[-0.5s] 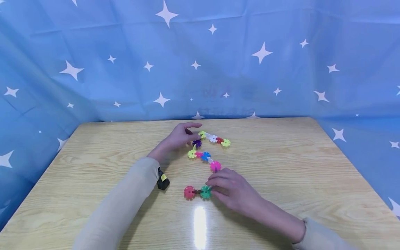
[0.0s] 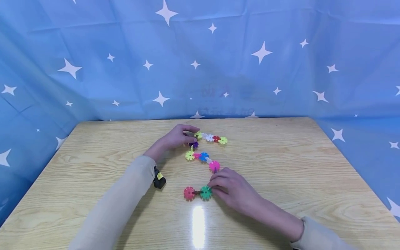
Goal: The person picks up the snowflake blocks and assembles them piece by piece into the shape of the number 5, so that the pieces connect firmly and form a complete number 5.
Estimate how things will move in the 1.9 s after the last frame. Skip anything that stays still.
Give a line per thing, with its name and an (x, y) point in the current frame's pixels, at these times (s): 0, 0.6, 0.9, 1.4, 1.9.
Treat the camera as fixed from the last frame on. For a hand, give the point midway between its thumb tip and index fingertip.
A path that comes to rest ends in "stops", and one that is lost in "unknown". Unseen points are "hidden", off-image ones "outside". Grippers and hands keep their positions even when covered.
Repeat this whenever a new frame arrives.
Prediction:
colorful snowflake block assembly shaped like a 5: (204, 157) (197, 160) (195, 159) (193, 159) (196, 158)
left hand: (203, 135) (192, 141) (188, 141) stops
right hand: (215, 190) (214, 187) (213, 186) (211, 192) (206, 194)

